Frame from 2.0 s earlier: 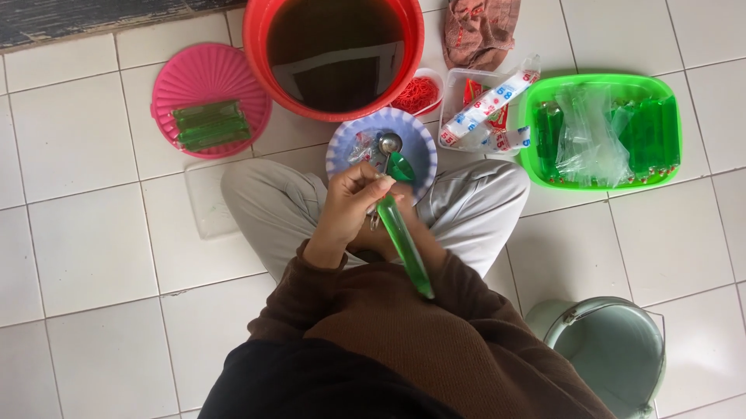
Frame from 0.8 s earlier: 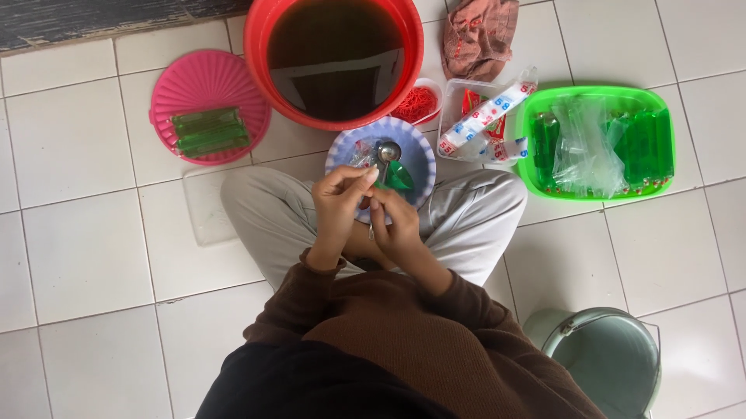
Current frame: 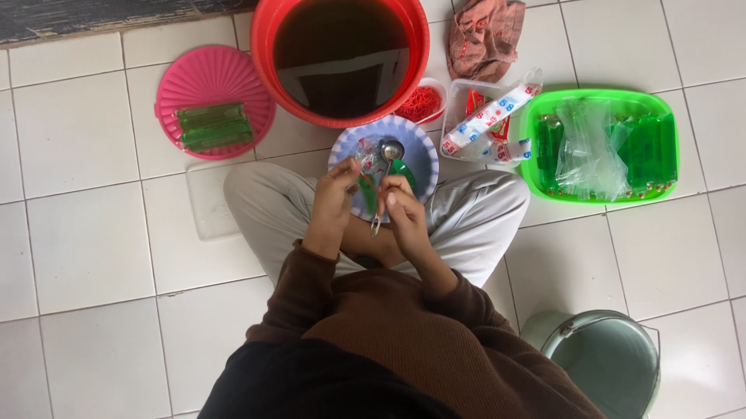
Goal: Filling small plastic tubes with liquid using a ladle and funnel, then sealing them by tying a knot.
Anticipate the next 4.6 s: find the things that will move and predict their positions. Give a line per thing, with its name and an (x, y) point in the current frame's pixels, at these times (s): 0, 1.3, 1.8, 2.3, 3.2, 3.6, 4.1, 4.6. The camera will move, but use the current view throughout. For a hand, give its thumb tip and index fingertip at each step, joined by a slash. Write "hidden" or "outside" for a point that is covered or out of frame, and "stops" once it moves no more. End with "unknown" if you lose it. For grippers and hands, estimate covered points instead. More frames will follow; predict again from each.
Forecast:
plastic tube of green liquid: (368, 193) (371, 188) (383, 190) (364, 176) (377, 187) (381, 185) (395, 190) (404, 192)
left hand: (358, 159)/(358, 164) (374, 202)/(374, 178) (378, 172)/(381, 177) (391, 174)/(391, 175) (372, 199)/(375, 185) (382, 190)/(382, 180) (394, 190)/(394, 181) (405, 189)/(401, 175)
right hand: (391, 195)/(378, 214) (382, 183)/(369, 178) (393, 181)/(384, 166) (380, 184)/(376, 181) (384, 189)/(388, 191) (392, 184)/(389, 184) (399, 180)/(394, 176) (395, 182)/(394, 176)

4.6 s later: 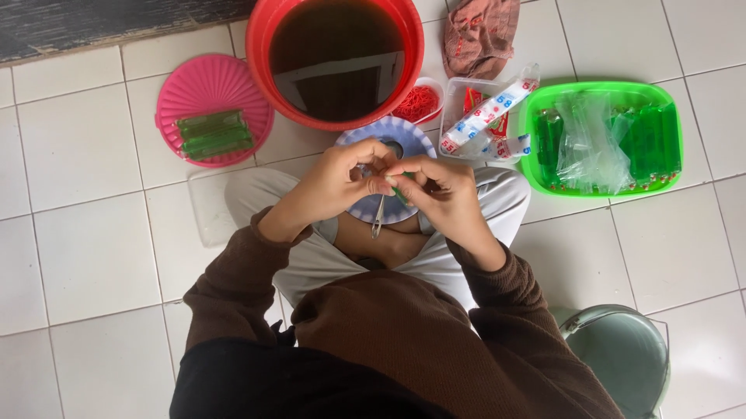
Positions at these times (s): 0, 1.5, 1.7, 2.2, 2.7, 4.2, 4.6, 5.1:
plastic tube of green liquid: (400, 189) (392, 179) (392, 193) (395, 196) (390, 178) (393, 238) (389, 232) (373, 169)
left hand: (400, 185)/(397, 171) (389, 172)/(396, 179) (385, 171)/(385, 168) (392, 181)/(380, 173) (373, 167)/(362, 166) (374, 185)/(376, 190) (366, 176)/(366, 186) (353, 159)/(363, 164)
right hand: (391, 178)/(389, 172) (402, 169)/(407, 127) (390, 174)/(405, 129) (394, 174)/(411, 154) (403, 165)/(393, 151) (398, 194)/(404, 168) (400, 181)/(389, 131) (389, 155)/(393, 90)

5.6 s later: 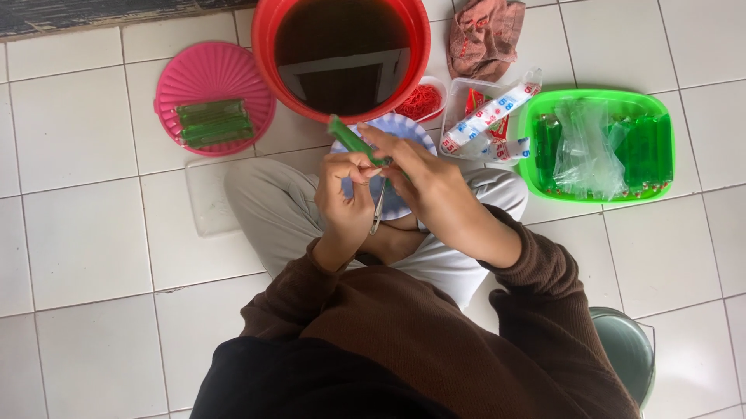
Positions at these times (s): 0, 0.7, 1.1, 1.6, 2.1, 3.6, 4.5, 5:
plastic tube of green liquid: (357, 143) (369, 170) (357, 173) (285, 164) (230, 133) (214, 127) stops
left hand: (364, 156)/(364, 181) (350, 149)/(330, 158) (314, 145)/(305, 153) (223, 165)/(238, 165) (187, 150)/(174, 138) (250, 150)/(232, 127) (350, 205)/(347, 186) (417, 177)/(421, 160)
right hand: (383, 165)/(361, 132) (402, 148)/(399, 133) (403, 167)/(365, 182) (320, 162)/(327, 155) (268, 123)/(273, 119) (379, 183)/(371, 173) (416, 177)/(422, 161) (477, 157)/(474, 142)

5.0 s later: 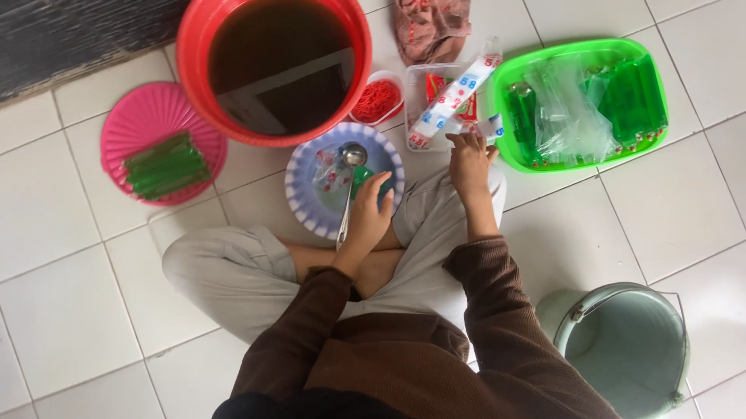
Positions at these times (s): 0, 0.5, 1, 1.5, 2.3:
small green funnel: (365, 179) (365, 179) (365, 179) (365, 179) (350, 160)
empty clear plastic tube: hidden hidden (462, 128) (412, 140) (316, 201)
left hand: (390, 192)/(391, 173) (449, 139)/(452, 113) (453, 139)/(452, 134) (395, 162)/(366, 116) (296, 213)/(296, 213)
right hand: (455, 152)/(448, 137) (453, 136)/(455, 134) (478, 121)/(478, 123) (413, 142)/(415, 142) (362, 176)/(367, 173)

